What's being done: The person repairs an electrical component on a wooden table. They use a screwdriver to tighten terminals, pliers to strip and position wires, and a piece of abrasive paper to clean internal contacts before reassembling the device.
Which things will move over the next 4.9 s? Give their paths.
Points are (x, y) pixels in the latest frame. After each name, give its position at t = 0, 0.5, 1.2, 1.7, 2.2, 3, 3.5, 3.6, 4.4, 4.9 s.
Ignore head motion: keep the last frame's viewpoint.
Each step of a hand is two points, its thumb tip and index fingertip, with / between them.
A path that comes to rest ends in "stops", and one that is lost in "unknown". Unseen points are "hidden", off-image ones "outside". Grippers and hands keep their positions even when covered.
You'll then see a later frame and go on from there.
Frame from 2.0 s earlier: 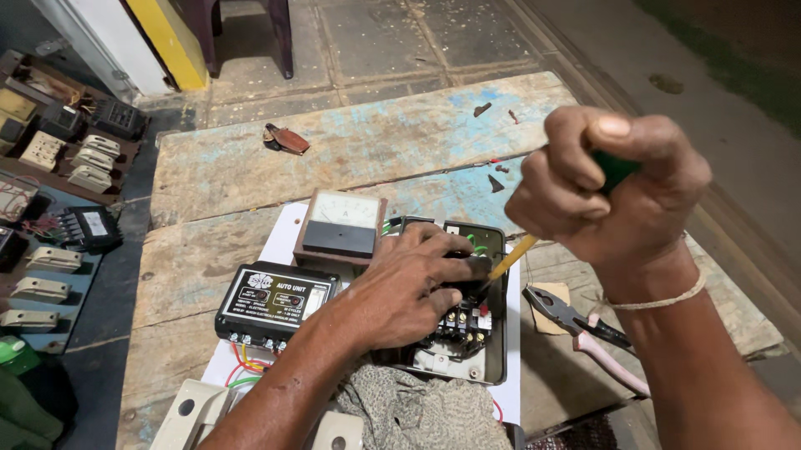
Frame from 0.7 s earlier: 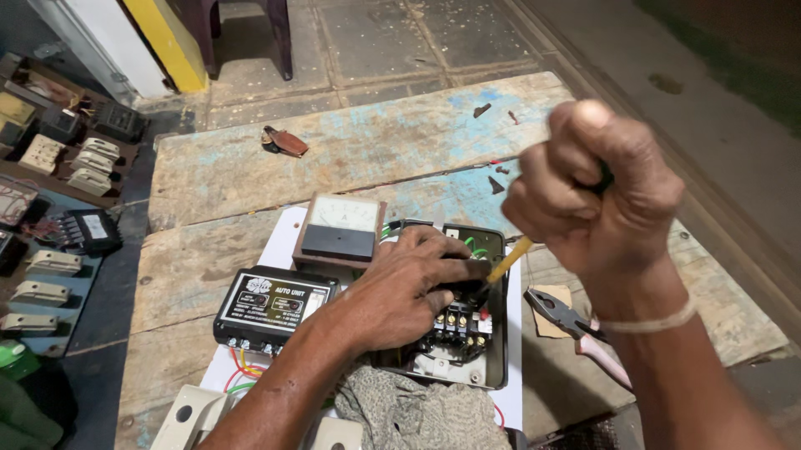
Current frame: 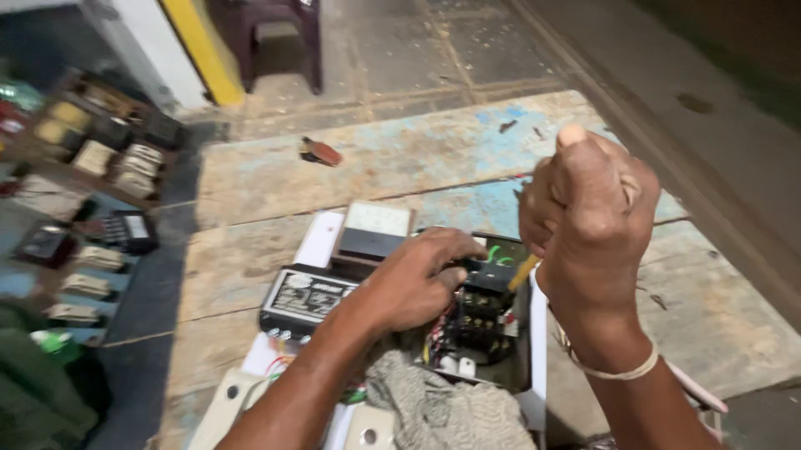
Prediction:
green-handled screwdriver with yellow shaft: (531, 262) (694, 324) (633, 360) (598, 384) (569, 363) (519, 326) (513, 331) (510, 333) (609, 340) (551, 328)
left hand: (460, 277)/(479, 253) (448, 328)/(424, 275) (425, 329)/(426, 304) (430, 339)/(441, 328) (422, 331)/(423, 334) (451, 333)/(446, 325) (441, 339)/(449, 326) (444, 339)/(451, 323) (446, 343)/(459, 325) (459, 343)/(461, 322)
right hand: (574, 137)/(578, 209) (651, 193)/(656, 248) (480, 346)/(468, 314) (459, 385)/(441, 345) (476, 316)/(462, 280) (476, 313)/(463, 288) (472, 336)/(469, 316) (467, 332)/(466, 316) (594, 229)/(590, 241) (555, 281)/(544, 246)

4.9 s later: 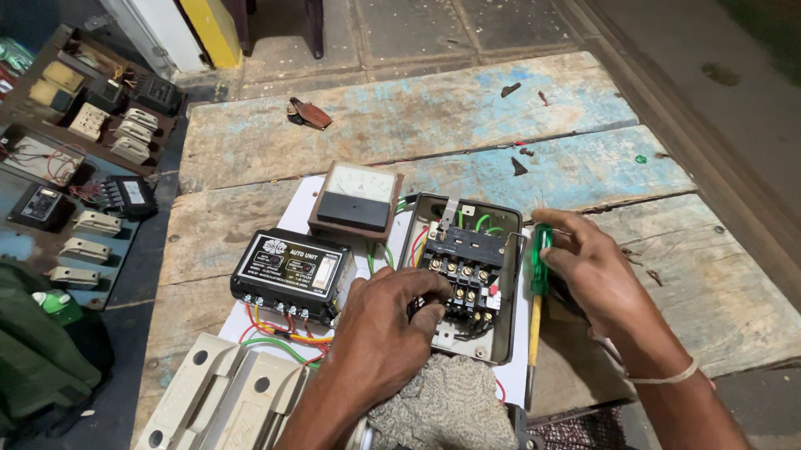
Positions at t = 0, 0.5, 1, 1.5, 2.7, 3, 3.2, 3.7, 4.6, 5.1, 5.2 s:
green-handled screwdriver with yellow shaft: (537, 300) (542, 280) stops
piece of red sandpaper with tan backing: (564, 287) (564, 287) (564, 287) (564, 287) (570, 287) (564, 285) (585, 249) (579, 274) (553, 333) (493, 334) (494, 331)
left hand: (439, 313)/(444, 292) (429, 315)/(448, 302) (438, 322)/(450, 318) (439, 324)/(447, 305) (439, 324)/(446, 307) (443, 328)/(449, 307) (446, 323)/(450, 311) (445, 329)/(454, 317) (454, 328)/(469, 322) (463, 333)/(470, 325) (463, 333)/(471, 324)
right hand: (547, 254)/(539, 218) (581, 282)/(562, 272) (471, 327)/(464, 306) (472, 318)/(462, 320) (580, 279)/(579, 281) (576, 274)/(578, 283) (611, 242)/(615, 247) (605, 289)/(581, 267) (576, 349)/(585, 334) (474, 368)/(486, 337) (487, 364)/(487, 339)

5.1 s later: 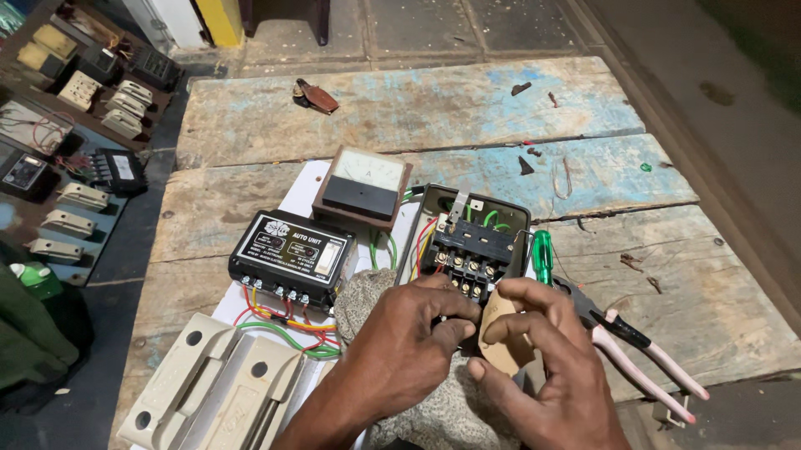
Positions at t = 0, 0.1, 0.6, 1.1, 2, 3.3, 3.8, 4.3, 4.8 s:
piece of red sandpaper with tan backing: (503, 333) (507, 329) (551, 334) (516, 336) (523, 348) (558, 336) (530, 356) (527, 346) (523, 345)
left hand: (466, 332)/(474, 323) (467, 331)/(475, 323) (467, 335)/(479, 330) (463, 336)/(475, 339) (456, 340)/(476, 339) (455, 339)/(476, 341) (457, 345)/(481, 334) (454, 353)/(488, 332) (451, 359)/(485, 334)
right hand: (475, 368)/(488, 337) (489, 364)/(490, 338) (541, 320)/(552, 274) (492, 320)/(495, 308) (505, 327)/(505, 319) (548, 316)/(540, 319) (501, 334)/(509, 320) (501, 334)/(509, 284) (492, 322)/(508, 266)

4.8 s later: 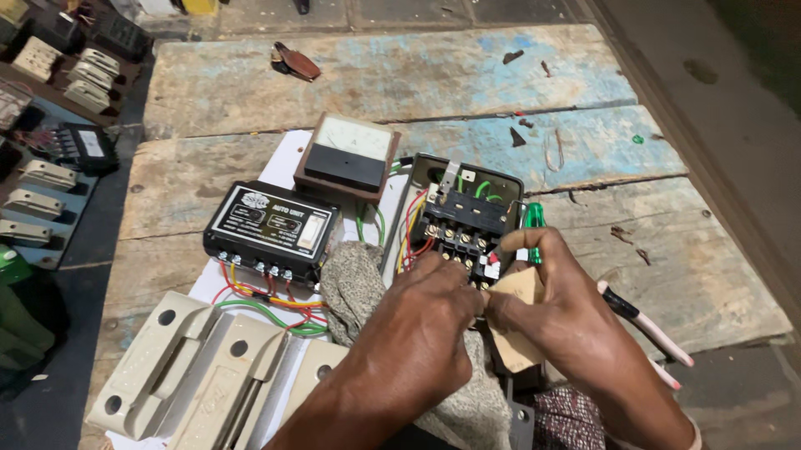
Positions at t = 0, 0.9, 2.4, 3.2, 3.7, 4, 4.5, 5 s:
piece of red sandpaper with tan backing: (514, 319) (517, 325) (501, 306) (534, 304) (531, 303) (541, 286) (508, 294) (507, 296)
left hand: (440, 335)/(475, 309) (438, 323)/(478, 306) (445, 305)/(456, 307) (444, 308)/(459, 307) (465, 321)/(458, 316) (463, 314)/(462, 309) stops
right hand: (481, 297)/(498, 239) (494, 308)/(515, 264) (476, 292)/(506, 224) (516, 274)/(541, 239) (555, 335)/(513, 279) (533, 307)/(507, 303) (502, 303)/(487, 288) (506, 300)/(484, 298)

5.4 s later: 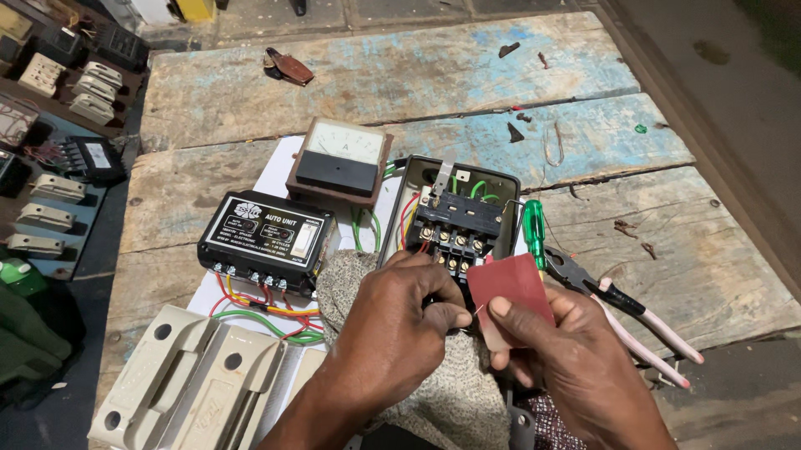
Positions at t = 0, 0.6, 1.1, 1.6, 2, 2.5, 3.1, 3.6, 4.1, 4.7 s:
piece of red sandpaper with tan backing: (509, 300) (511, 303) (510, 308) (506, 298) (499, 302) (517, 299) (508, 295) (500, 285) (529, 302) (507, 314)
right hand: (503, 301)/(485, 312) (498, 305)/(489, 314) (499, 309)/(488, 326) (497, 305)/(482, 311) (489, 307)/(478, 312) (510, 305)/(500, 317) (491, 304)/(487, 305) (487, 288)/(480, 298) (520, 314)/(512, 292) (506, 333)/(499, 291)

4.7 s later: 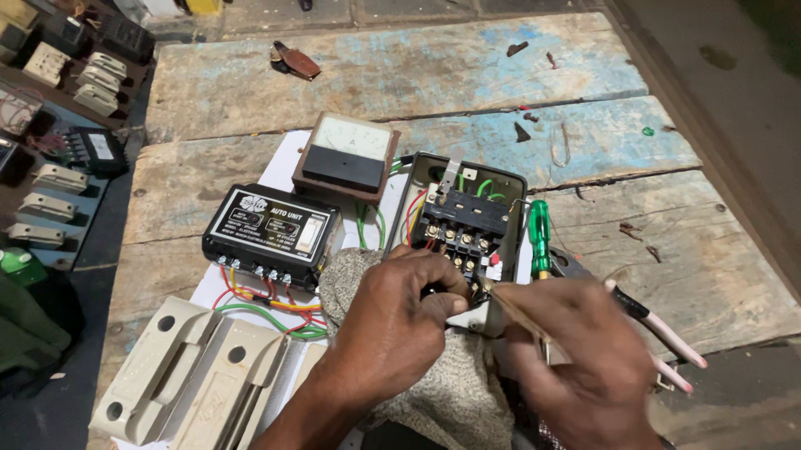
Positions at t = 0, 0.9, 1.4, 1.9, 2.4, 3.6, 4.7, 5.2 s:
piece of red sandpaper with tan backing: (518, 312) (490, 311) (547, 291) (585, 304) (593, 305) (613, 241) (595, 250) (585, 264)
left hand: (457, 303)/(458, 303) (455, 302)/(457, 302) (457, 303)/(455, 309) (414, 251)/(417, 201) (424, 289)/(432, 256) (441, 293)/(437, 283) (532, 214)/(547, 214) (542, 242)/(562, 238)
right hand: (517, 332)/(512, 289) (488, 332)/(484, 288) (544, 305)/(549, 286) (576, 309)/(601, 264) (595, 309)/(599, 273) (615, 240)/(612, 230) (607, 251)/(589, 234) (579, 276)/(593, 275)

